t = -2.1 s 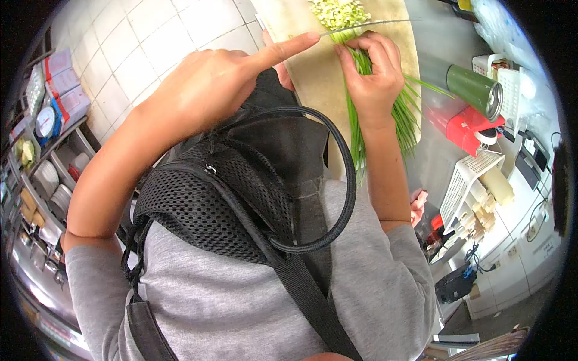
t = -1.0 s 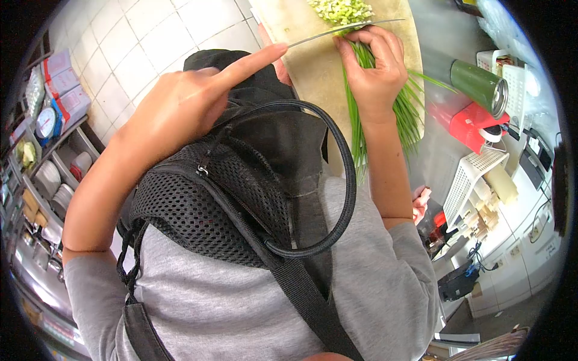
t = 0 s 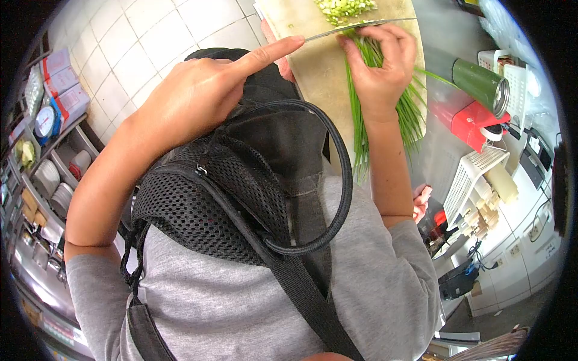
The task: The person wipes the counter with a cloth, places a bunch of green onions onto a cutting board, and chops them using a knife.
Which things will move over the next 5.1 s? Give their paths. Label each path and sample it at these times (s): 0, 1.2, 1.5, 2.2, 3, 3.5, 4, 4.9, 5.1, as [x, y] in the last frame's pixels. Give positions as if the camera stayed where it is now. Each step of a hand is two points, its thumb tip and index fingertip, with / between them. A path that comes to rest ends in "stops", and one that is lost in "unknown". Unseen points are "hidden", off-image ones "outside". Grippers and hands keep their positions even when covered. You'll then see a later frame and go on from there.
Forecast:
large kitchen knife: [339, 29] [335, 35] [351, 31] [340, 27] [334, 34] [335, 42] [343, 45] [343, 39] [343, 35]
bunch of green onions: [381, 97] [383, 99] [383, 99] [383, 100] [382, 100] [382, 107] stops
left hand: [229, 85]/[294, 39] [218, 88]/[286, 45] [241, 75]/[311, 38] [230, 76]/[295, 36] [228, 81]/[292, 42] [230, 88]/[292, 50] [231, 89]/[299, 52] [233, 78]/[300, 43] [235, 76]/[303, 38]
right hand: [344, 36]/[361, 32] [345, 45]/[357, 42] [346, 45]/[358, 42] [345, 47]/[358, 43] [348, 44]/[360, 42] [349, 51]/[360, 50] [349, 54]/[359, 52] [349, 61]/[360, 52] [349, 60]/[361, 52]

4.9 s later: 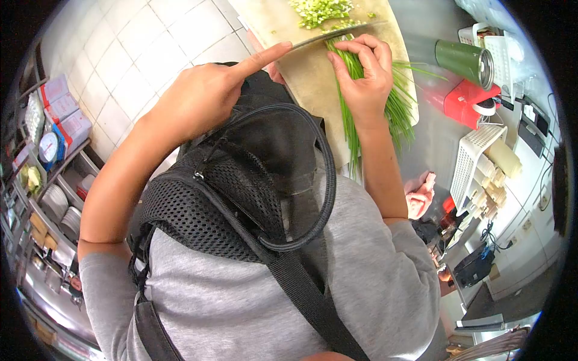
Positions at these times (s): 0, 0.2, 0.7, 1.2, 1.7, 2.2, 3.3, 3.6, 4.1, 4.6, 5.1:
large kitchen knife: [321, 37] [320, 32] [332, 41] [316, 46] [307, 40] [321, 49] [332, 42] [324, 43] [327, 50] [316, 54] [336, 41]
pile of chopped green onions: [322, 12] [323, 12] [327, 17] [327, 17] [328, 18] [329, 23] [329, 23] [330, 25] [332, 30] stops
left hand: [226, 85]/[283, 46] [228, 84]/[284, 41] [234, 89]/[294, 49] [214, 107]/[271, 58] [217, 92]/[266, 48] [226, 99]/[280, 57] [242, 84]/[292, 49] [233, 87]/[287, 50] [232, 97]/[288, 58] [217, 110]/[269, 66] [249, 82]/[301, 45]
right hand: [331, 57]/[339, 46] [332, 56]/[341, 47] [333, 53]/[345, 47] [334, 53]/[343, 48] [334, 53]/[341, 50] [334, 51]/[344, 49] [335, 59]/[341, 54] stops

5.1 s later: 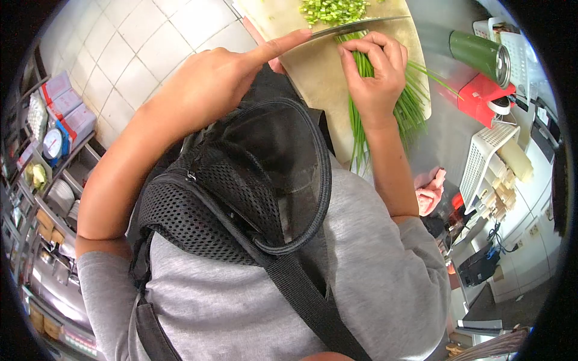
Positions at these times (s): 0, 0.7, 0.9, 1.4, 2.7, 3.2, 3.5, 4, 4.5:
large kitchen knife: [341, 27] [335, 41] [326, 44] [324, 43] [343, 42] [344, 41] [360, 35] [336, 40] [325, 50]
left hand: [246, 73]/[302, 32] [229, 93]/[287, 52] [213, 106]/[274, 55] [221, 95]/[278, 53] [239, 90]/[295, 51] [235, 96]/[301, 50] [265, 70]/[324, 37] [240, 87]/[295, 48] [215, 114]/[275, 67]

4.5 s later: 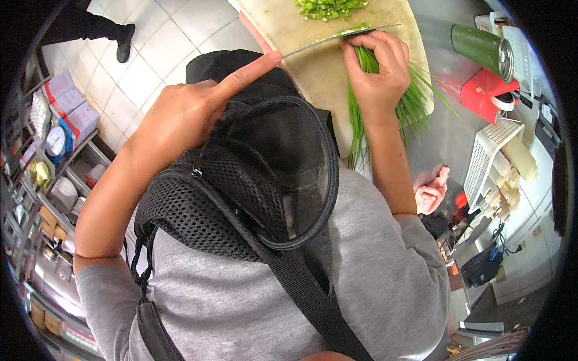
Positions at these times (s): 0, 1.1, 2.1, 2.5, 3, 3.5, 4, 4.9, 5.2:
large kitchen knife: [321, 42] [343, 30] [336, 42] [361, 34] [338, 33] [349, 41] [350, 40] [331, 2] outside
pile of chopped green onions: [330, 7] [330, 7] [330, 7] [330, 7] [330, 7] [330, 7] [330, 7] outside outside
left hand: [211, 108]/[270, 59] [244, 76]/[300, 36] [220, 94]/[282, 54] [255, 75]/[325, 37] [236, 76]/[297, 35] [237, 86]/[305, 47] [243, 84]/[312, 45] [230, 50]/[283, 6] [229, 51]/outside
right hand: [347, 44]/[355, 40] [344, 48]/[355, 42] [349, 54]/[359, 48] [350, 52]/[360, 46] [349, 52]/[359, 46] [351, 52]/[362, 47] [351, 52]/[360, 48] [351, 56]/[363, 50] [350, 61]/[363, 52]

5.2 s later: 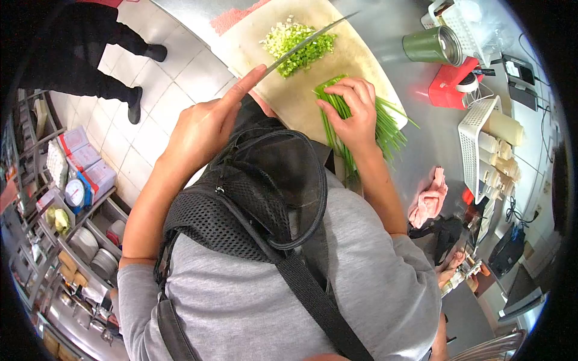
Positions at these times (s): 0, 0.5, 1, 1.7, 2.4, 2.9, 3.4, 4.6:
large kitchen knife: [296, 49] [284, 70] [265, 74] [172, 109] [232, 75] [304, 89] [259, 72] [299, 87]
bunch of green onions: [356, 122] [354, 122] [339, 131] [339, 131] [339, 131] [350, 122] [342, 129] [351, 125]
pile of chopped green onions: [298, 46] [298, 46] [298, 46] [285, 49] [293, 57] stops
left hand: [236, 110]/[258, 67] [238, 114]/[243, 53] [244, 104]/[240, 36] [133, 170]/[108, 125] [200, 136]/[208, 120] [250, 128]/[266, 106] [223, 117]/[230, 92] [246, 125]/[263, 103]
right hand: [322, 101]/[329, 91] [338, 98]/[343, 87] [258, 116]/[230, 78] [292, 69]/[294, 34] [332, 58]/[328, 46] [317, 112]/[354, 74] [319, 67]/[320, 65] [330, 97]/[342, 89]

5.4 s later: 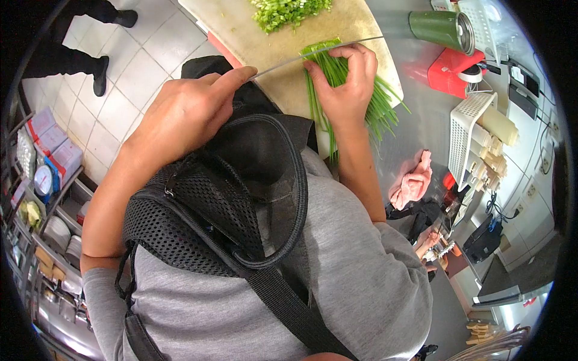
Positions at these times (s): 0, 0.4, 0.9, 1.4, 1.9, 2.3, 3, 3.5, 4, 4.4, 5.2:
large kitchen knife: [303, 56] [315, 50] [314, 48] [317, 46] [321, 45] [277, 32] [298, 42] [291, 47] [279, 33] [288, 49] [300, 46]
left hand: [221, 97]/[253, 65] [220, 105]/[279, 66] [210, 104]/[272, 62] [209, 96]/[274, 57] [214, 90]/[281, 52] [192, 88]/[240, 43] [196, 99]/[253, 54] [184, 107]/[243, 59] [186, 92]/[239, 44] [183, 108]/[241, 62] [198, 98]/[260, 55]
right hand: [307, 66]/[332, 53] [307, 70]/[322, 62] [307, 61]/[317, 60] [311, 61]/[320, 58] [309, 63]/[318, 60] [312, 59]/[316, 53] [306, 53]/[320, 47] stops

